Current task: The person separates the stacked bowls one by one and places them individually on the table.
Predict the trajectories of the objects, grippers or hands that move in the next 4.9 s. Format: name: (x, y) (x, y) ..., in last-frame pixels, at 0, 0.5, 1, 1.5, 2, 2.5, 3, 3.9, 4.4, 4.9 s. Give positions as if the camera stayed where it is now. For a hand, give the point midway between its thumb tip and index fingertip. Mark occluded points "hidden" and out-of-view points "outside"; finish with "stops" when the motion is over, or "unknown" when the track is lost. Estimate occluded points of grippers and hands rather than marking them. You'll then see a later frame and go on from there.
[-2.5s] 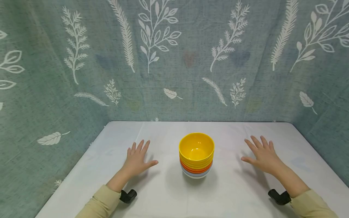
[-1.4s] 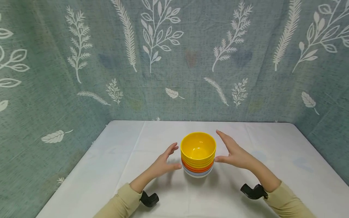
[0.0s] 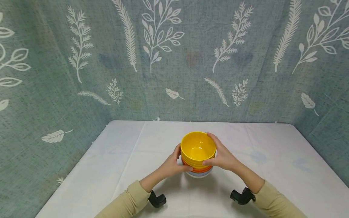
yellow plastic bowl: (198, 147) (198, 147) (200, 142) (210, 136) (223, 130) (239, 127) (252, 126) (270, 125) (273, 132) (274, 135)
right hand: (197, 146) (197, 145) (199, 141) (209, 135) (222, 129) (239, 127) (253, 126) (268, 124) (270, 130) (272, 134)

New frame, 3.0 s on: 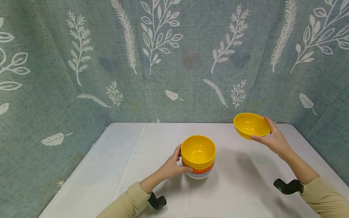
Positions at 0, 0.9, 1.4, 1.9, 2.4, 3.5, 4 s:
yellow plastic bowl: (251, 126) (268, 124) (272, 131) (273, 135) (276, 133) stops
right hand: (252, 126) (266, 124) (269, 130) (271, 133) (274, 135) (273, 132) (251, 136)

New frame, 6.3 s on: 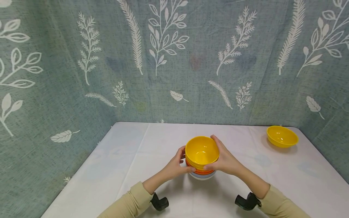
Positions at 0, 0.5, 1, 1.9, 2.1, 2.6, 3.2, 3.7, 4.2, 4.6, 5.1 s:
yellow plastic bowl: (202, 151) (202, 151) (203, 145) (213, 129) (217, 126) (225, 126) (229, 130) (231, 133) stops
right hand: (200, 149) (200, 149) (201, 143) (212, 127) (216, 124) (223, 124) (227, 128) (228, 131) (227, 133) unknown

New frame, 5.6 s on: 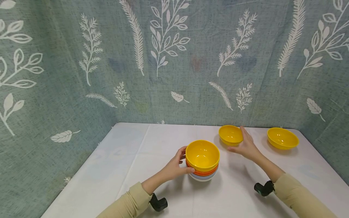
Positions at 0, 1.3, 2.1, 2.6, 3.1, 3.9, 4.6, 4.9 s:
yellow plastic bowl: (202, 155) (202, 155) (203, 155) (203, 155) (200, 149) (187, 133) (181, 131) (180, 134)
left hand: (186, 156) (186, 152) (189, 151) (190, 151) (188, 146) (176, 133) (170, 129) (170, 131)
right hand: (227, 136) (210, 160) (205, 162) stops

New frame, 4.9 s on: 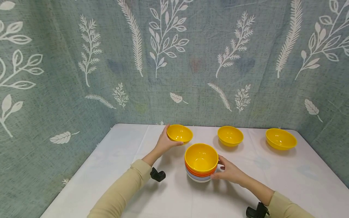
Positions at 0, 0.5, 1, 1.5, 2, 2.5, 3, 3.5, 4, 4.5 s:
left hand: (169, 132) (170, 135) (169, 136) (169, 136) (170, 135) (167, 134) (164, 134) (172, 140) (182, 149) (187, 152)

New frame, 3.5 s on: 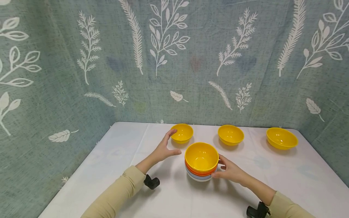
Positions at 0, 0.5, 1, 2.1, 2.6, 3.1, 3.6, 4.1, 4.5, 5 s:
yellow plastic bowl: (202, 157) (202, 157) (202, 157) (202, 157) (202, 157) (200, 151) (193, 144) (182, 135) (173, 128) (162, 123)
left hand: (172, 139) (182, 148) (188, 152) (190, 152) (189, 151) (188, 147) (181, 140) (169, 132) (160, 127) (150, 120)

